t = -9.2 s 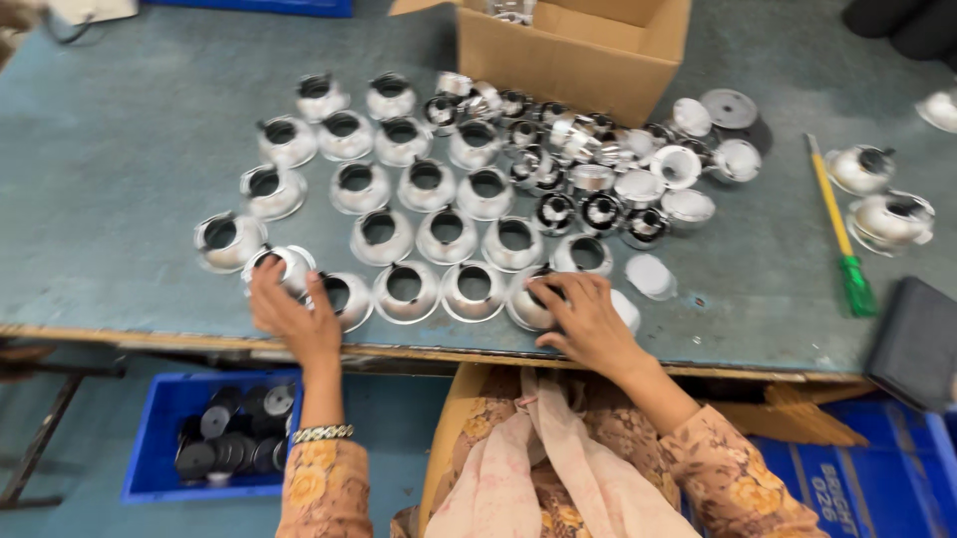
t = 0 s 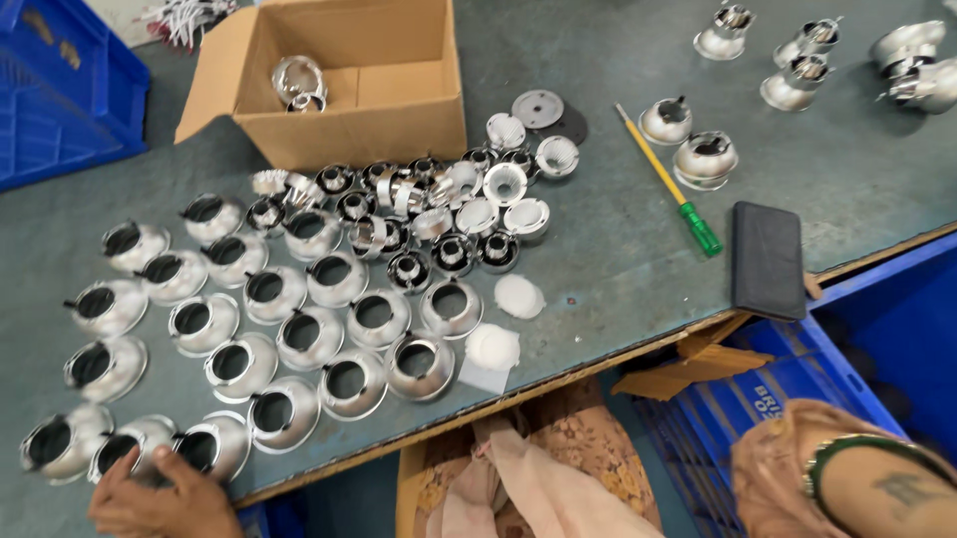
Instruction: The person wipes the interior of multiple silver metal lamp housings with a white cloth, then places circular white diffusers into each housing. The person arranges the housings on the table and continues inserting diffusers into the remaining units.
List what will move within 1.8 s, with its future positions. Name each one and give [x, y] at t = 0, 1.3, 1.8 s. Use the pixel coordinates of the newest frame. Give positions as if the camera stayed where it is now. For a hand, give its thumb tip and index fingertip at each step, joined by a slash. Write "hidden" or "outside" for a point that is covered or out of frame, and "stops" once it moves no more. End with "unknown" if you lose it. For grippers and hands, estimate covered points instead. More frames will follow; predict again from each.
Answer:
open cardboard box: [344, 82] [344, 82] [322, 79]
left hand: [167, 462]/[144, 468] [135, 480]/[114, 488] [138, 481]/[113, 491]
right hand: [635, 307]/[641, 289] [432, 355]/[439, 349] [382, 150]/[368, 95]

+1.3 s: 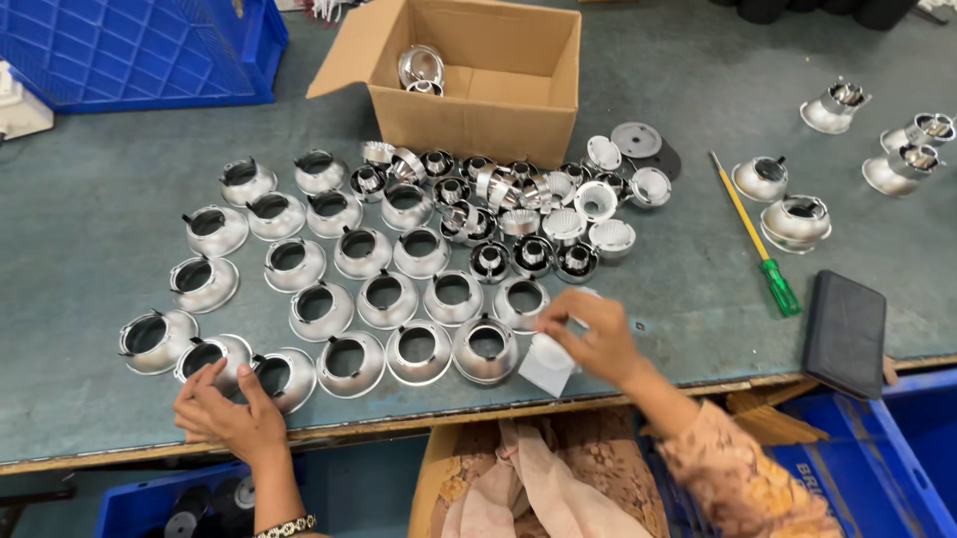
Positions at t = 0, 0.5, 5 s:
open cardboard box: [471, 82] [466, 61] outside
left hand: [248, 363]/[227, 365] [242, 367]/[219, 370] [244, 389]/[225, 382]
right hand: [541, 322]/[546, 318] [513, 134]/[517, 82] [786, 223]/[810, 164]

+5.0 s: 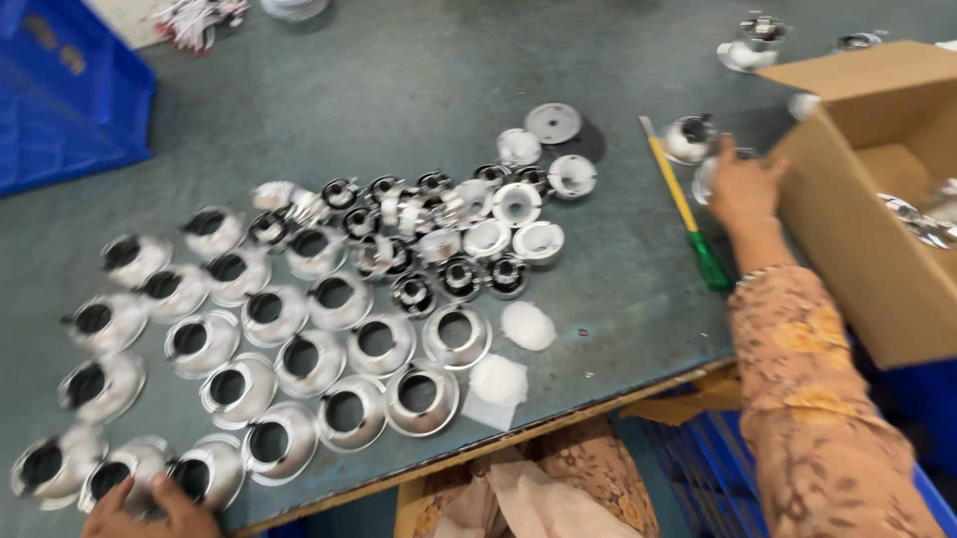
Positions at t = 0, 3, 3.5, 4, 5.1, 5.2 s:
silver lamp housing: [724, 175] [574, 285] stops
silver lamp housing: [716, 187] [593, 349] stops
silver lamp housing: [689, 139] [695, 148] [706, 171] [655, 338] stops
right hand: [717, 194]/[731, 131] [686, 177]/[709, 144] [711, 206]/[721, 197] [659, 364]/[659, 338] [593, 400]/[592, 392] [566, 425]/[567, 416]

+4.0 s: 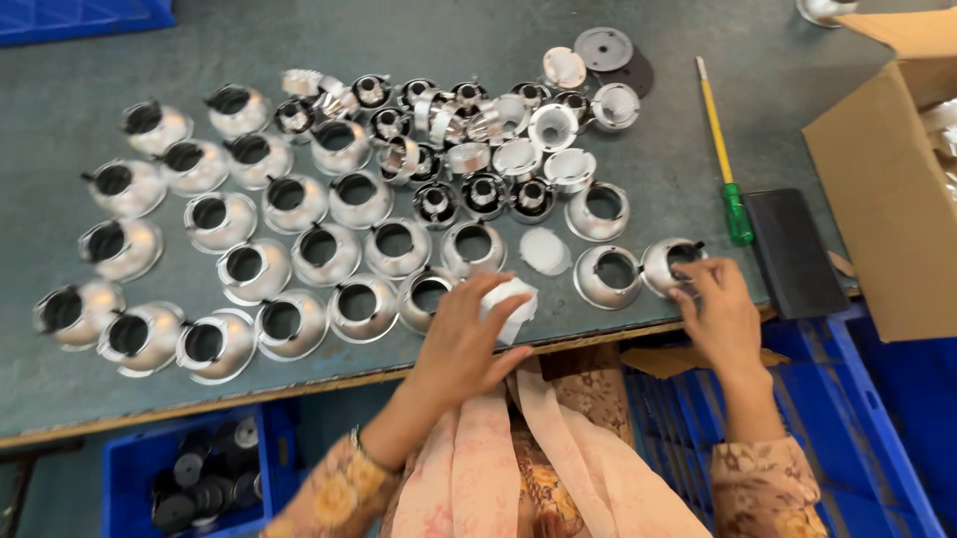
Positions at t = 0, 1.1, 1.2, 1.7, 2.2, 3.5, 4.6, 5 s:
stack of white diffuser discs: [510, 303] [509, 306] [511, 304] [504, 294] [521, 292] [485, 309] [513, 307] [517, 312]
small clear plastic wrapper: [508, 324] [499, 321] [501, 319] [498, 316] [529, 300] hidden hidden hidden
left hand: [524, 351]/[523, 298] [500, 323]/[533, 300] [499, 322]/[534, 300] [504, 319]/[530, 282] [528, 285]/[537, 267] [468, 281]/[503, 276] [511, 314]/[511, 280] [518, 316]/[520, 285]
right hand: [674, 292]/[679, 266] [603, 321]/[603, 314] [575, 340]/[577, 331] [523, 313]/[532, 289] [550, 296]/[547, 288] [684, 332]/[696, 317] [676, 314]/[681, 290] [666, 354]/[666, 346]

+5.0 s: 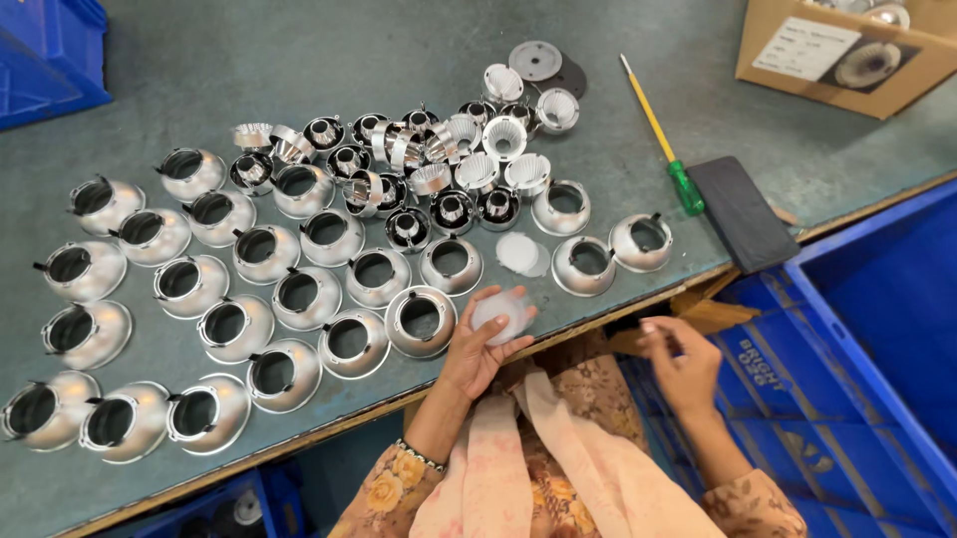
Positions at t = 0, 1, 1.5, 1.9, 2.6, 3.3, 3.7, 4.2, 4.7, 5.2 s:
translucent white diffuser disc: hidden [604, 274] [583, 256] stops
right hand: [645, 325]/[643, 318] [616, 290]/[623, 282] [590, 272]/[584, 259] [595, 276]/[573, 255] [593, 279]/[588, 261] [608, 282]/[598, 270] [545, 315]/[551, 292] [518, 325]/[525, 287] [527, 320]/[526, 298] [545, 298]/[542, 294]

